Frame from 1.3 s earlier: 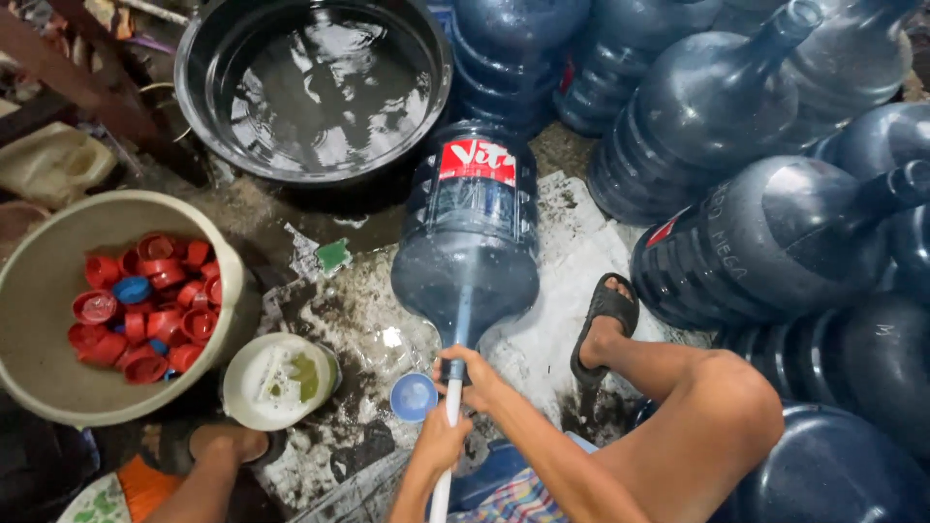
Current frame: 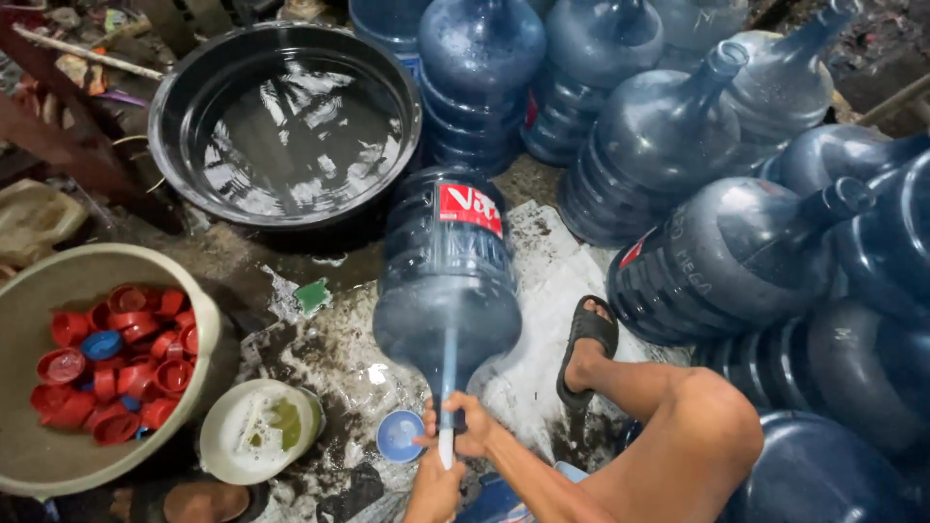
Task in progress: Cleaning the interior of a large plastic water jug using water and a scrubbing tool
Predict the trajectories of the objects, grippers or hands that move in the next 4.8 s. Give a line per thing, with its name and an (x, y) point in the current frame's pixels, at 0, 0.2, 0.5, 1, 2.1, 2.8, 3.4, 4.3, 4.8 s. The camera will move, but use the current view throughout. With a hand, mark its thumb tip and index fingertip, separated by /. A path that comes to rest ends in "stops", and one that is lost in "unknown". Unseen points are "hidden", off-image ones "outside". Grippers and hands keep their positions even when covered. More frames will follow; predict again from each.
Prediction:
long white-handled scrubbing brush: (446, 429) (440, 429) (442, 439) (449, 424) (444, 428) (442, 424) (440, 430) (437, 431) (426, 435)
left hand: (458, 468)/(463, 455) (450, 471)/(456, 460) (450, 501)/(450, 483) (453, 479)/(452, 477) (450, 471)/(452, 463) (450, 476)/(446, 467) (445, 472)/(447, 456) (443, 495)/(443, 478) (426, 501)/(416, 468)
right hand: (448, 405)/(432, 403) (437, 408)/(419, 403) (431, 404)/(430, 402) (440, 390)/(435, 391) (435, 392)/(430, 394) (431, 393)/(428, 396) (428, 397)/(424, 402) (427, 388)/(420, 380) (419, 388)/(414, 391)

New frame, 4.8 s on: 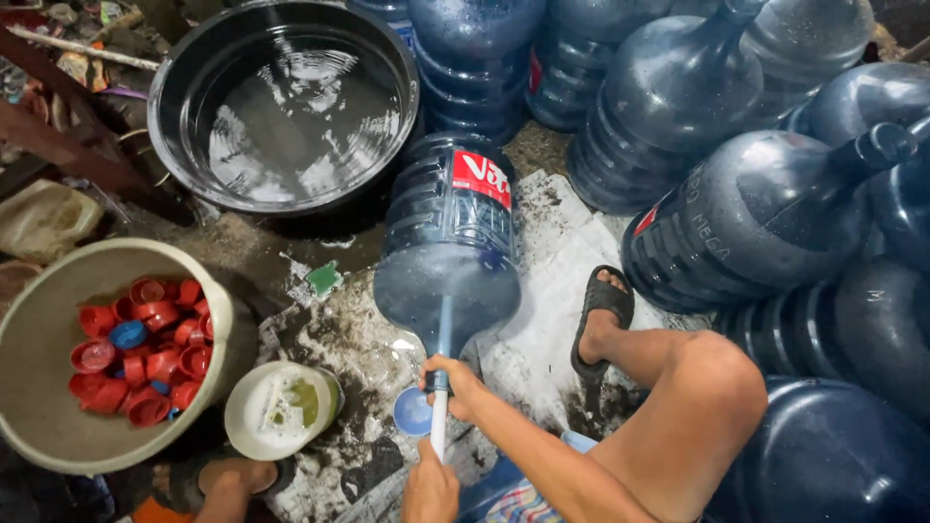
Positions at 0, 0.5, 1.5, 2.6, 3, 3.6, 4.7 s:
long white-handled scrubbing brush: (440, 407) (442, 402) (439, 402) (447, 401) (456, 413) (448, 412) (432, 426)
left hand: (443, 469)/(432, 439) (445, 426)/(444, 439) (450, 449)/(446, 451) (457, 432)/(461, 434) (469, 457)/(465, 455) (460, 447)/(458, 448) (437, 465)/(442, 463)
right hand: (428, 362)/(424, 366) (428, 365)/(423, 370) (428, 363)/(424, 367) (443, 369)/(437, 370) (443, 379)/(437, 378) (436, 373)/(432, 375) (421, 396)/(419, 401)

